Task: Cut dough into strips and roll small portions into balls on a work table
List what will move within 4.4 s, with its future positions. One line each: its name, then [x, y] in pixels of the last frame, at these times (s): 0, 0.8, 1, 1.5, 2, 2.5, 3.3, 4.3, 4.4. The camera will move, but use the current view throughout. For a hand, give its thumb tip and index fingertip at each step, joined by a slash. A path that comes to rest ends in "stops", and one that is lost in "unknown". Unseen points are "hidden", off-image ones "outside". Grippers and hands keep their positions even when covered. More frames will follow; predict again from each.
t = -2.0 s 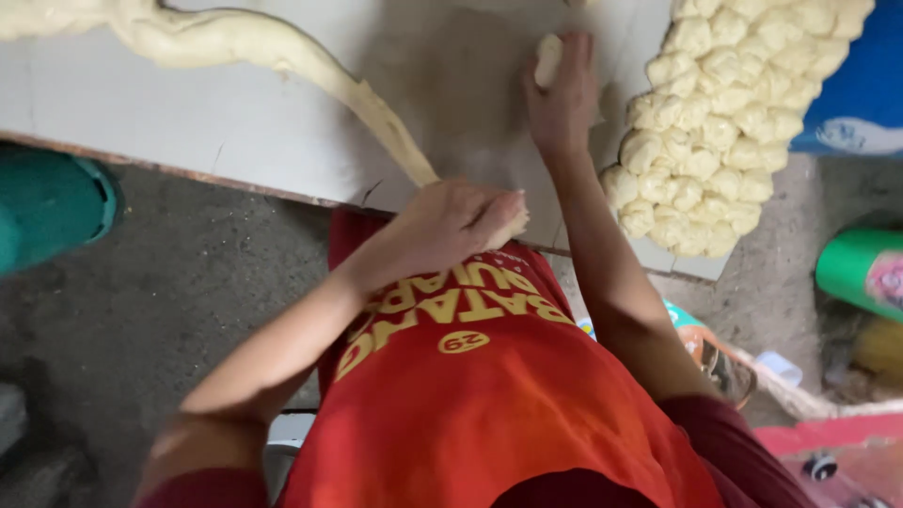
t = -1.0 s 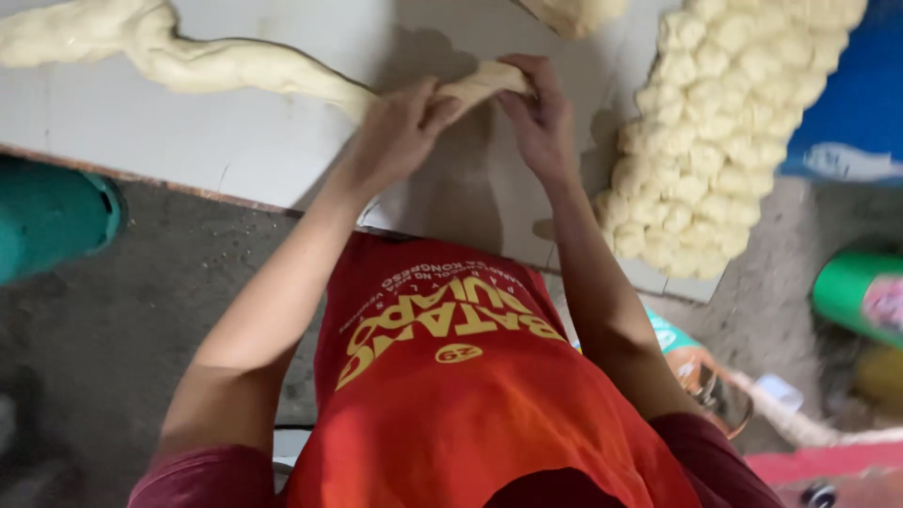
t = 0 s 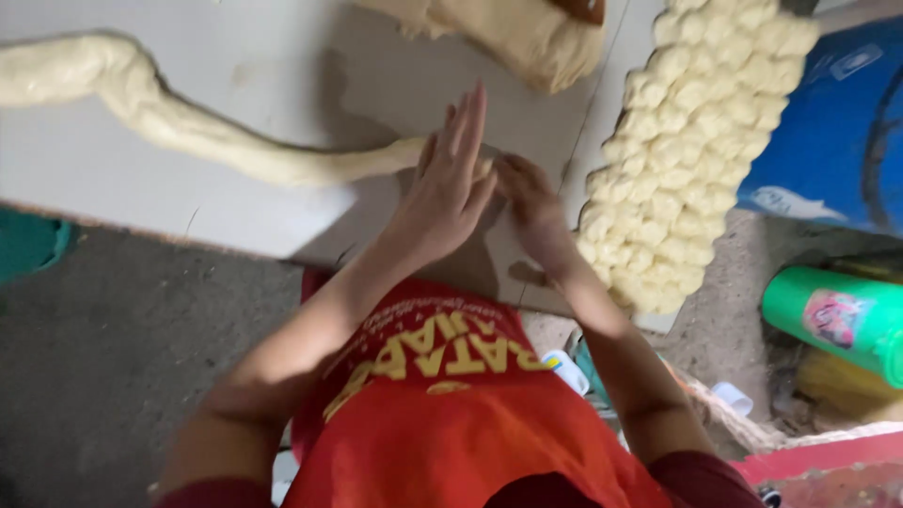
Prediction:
long dough strip: [212, 138] [219, 139] [223, 151] [267, 169] [246, 129] [233, 120] [230, 139] [213, 139] [203, 141]
small dough ball: [569, 124] outside outside hidden hidden hidden hidden hidden hidden
small dough ball: hidden hidden hidden [576, 222] [614, 111] [645, 16] stops
small dough ball: hidden hidden hidden hidden hidden hidden [478, 168] [635, 51] [634, 55]
left hand: [497, 166]/[479, 94] [410, 164]/[391, 138] [430, 179]/[414, 203] [513, 245]/[524, 223] [476, 159]/[466, 135] [474, 167]/[483, 119] [448, 197]/[443, 168] [419, 155]/[381, 89] [408, 147]/[391, 107]
right hand: [510, 191]/[497, 167] [452, 172]/[453, 140] [468, 156]/[449, 125] [513, 212]/[537, 207] [457, 201]/[467, 159] [612, 36]/[633, 13] [416, 196]/[438, 166] [633, 51]/[651, 52] [621, 50]/[639, 46]

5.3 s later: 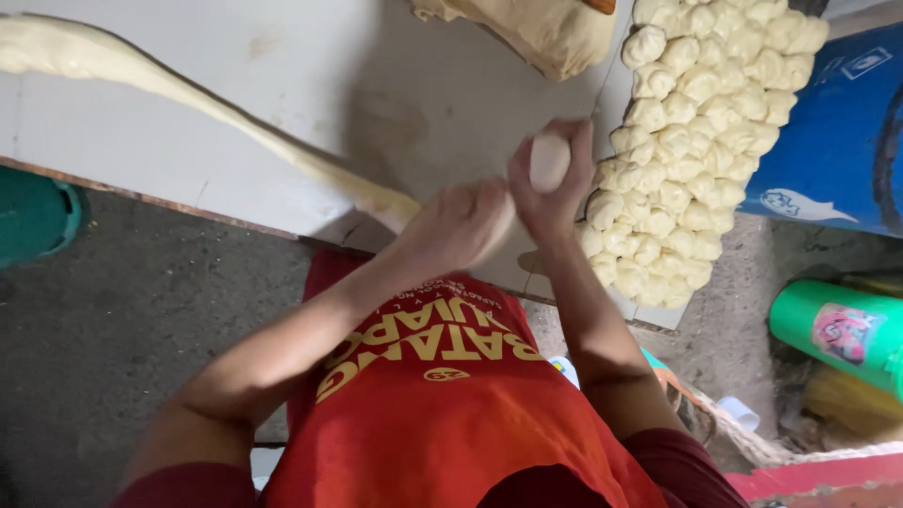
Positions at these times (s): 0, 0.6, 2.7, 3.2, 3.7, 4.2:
long dough strip: [233, 116] [153, 79] [329, 127] [373, 63] [324, 88] [276, 97]
small dough ball: [549, 161] [604, 93] [615, 81] stops
left hand: [513, 223]/[507, 226] [251, 92]/[262, 34] [370, 205]/[369, 180] [366, 116]/[361, 37] [446, 124]/[451, 108] [404, 116]/[414, 177]
right hand: [522, 136]/[552, 116] [575, 96]/[607, 92] [402, 199]/[439, 148] [521, 68]/[562, 41] [485, 119]/[493, 94] [413, 161]/[451, 137]

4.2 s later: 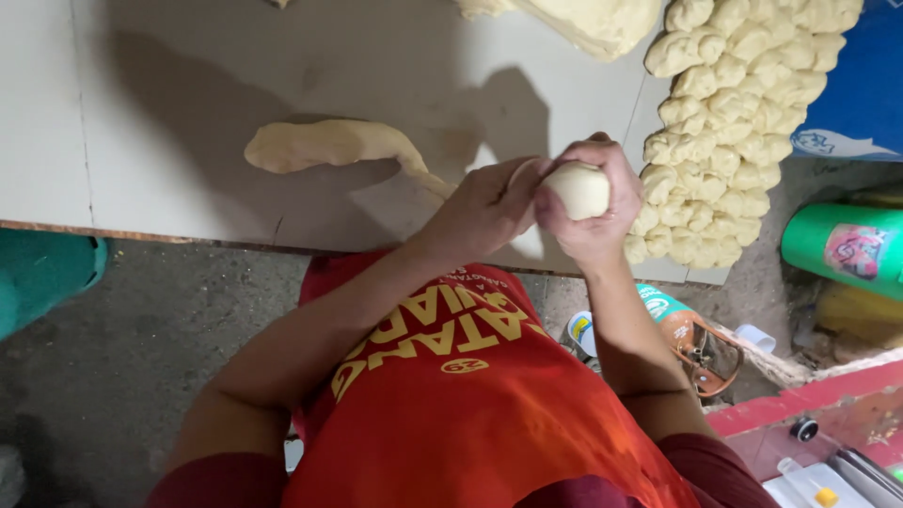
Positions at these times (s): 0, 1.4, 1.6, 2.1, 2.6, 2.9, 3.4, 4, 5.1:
long dough strip: [395, 145] [398, 139] [408, 141] [396, 147] [398, 136] [393, 136] [380, 138] [365, 171] [326, 169]
small dough ball: [576, 190] [656, 91] stops
small dough ball: hidden hidden hidden [558, 160] [539, 168] [653, 121] [646, 129] stops
small dough ball: hidden hidden hidden hidden hidden hidden [533, 143] hidden [628, 164]
left hand: [540, 154]/[550, 209] [509, 167]/[504, 125] [544, 153]/[538, 148] [521, 189]/[522, 175] [542, 141]/[519, 76] [488, 134]/[508, 85] [511, 119]/[519, 160] [524, 147]/[541, 107] [425, 130]/[435, 152]
right hand: [529, 187]/[563, 156] [533, 148]/[543, 120] [550, 150]/[562, 101] [535, 136]/[553, 134] [544, 156]/[521, 155] [594, 138]/[672, 107] [504, 152]/[522, 121] [505, 122]/[517, 83] [431, 156]/[438, 123]

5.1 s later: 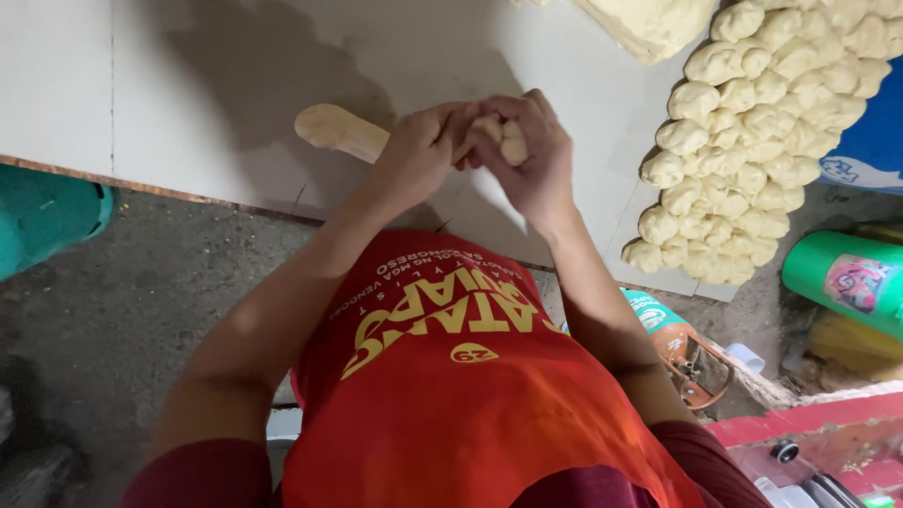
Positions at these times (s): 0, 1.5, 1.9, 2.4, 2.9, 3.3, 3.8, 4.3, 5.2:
long dough strip: [367, 140] [506, 148] [490, 194] [431, 129] [472, 192] [477, 212] [323, 88] [271, 53] [271, 53]
small dough ball: [506, 141] [650, 200] [650, 200] [650, 200] [650, 200] [650, 200] [650, 200] [650, 200] hidden
small dough ball: hidden hidden [533, 138] [514, 127] [609, 83] [609, 83] [609, 83] [640, 158] [657, 277]
small dough ball: hidden hidden hidden hidden hidden [514, 172] [481, 138] [497, 147] [685, 232]
left hand: [473, 110]/[476, 134] [511, 143]/[507, 152] [496, 150]/[495, 160] [462, 182]/[433, 84] [468, 178]/[473, 199] [485, 185]/[477, 167] [330, 104]/[325, 65] [483, 180]/[515, 141] [691, 233]/[702, 216]
right hand: [474, 137]/[487, 103] [486, 189]/[535, 86] [496, 120]/[508, 121] [480, 159]/[496, 115] [429, 254]/[464, 129] [478, 153]/[495, 137] [426, 195]/[450, 123] [636, 157]/[648, 146] [651, 277]/[676, 285]

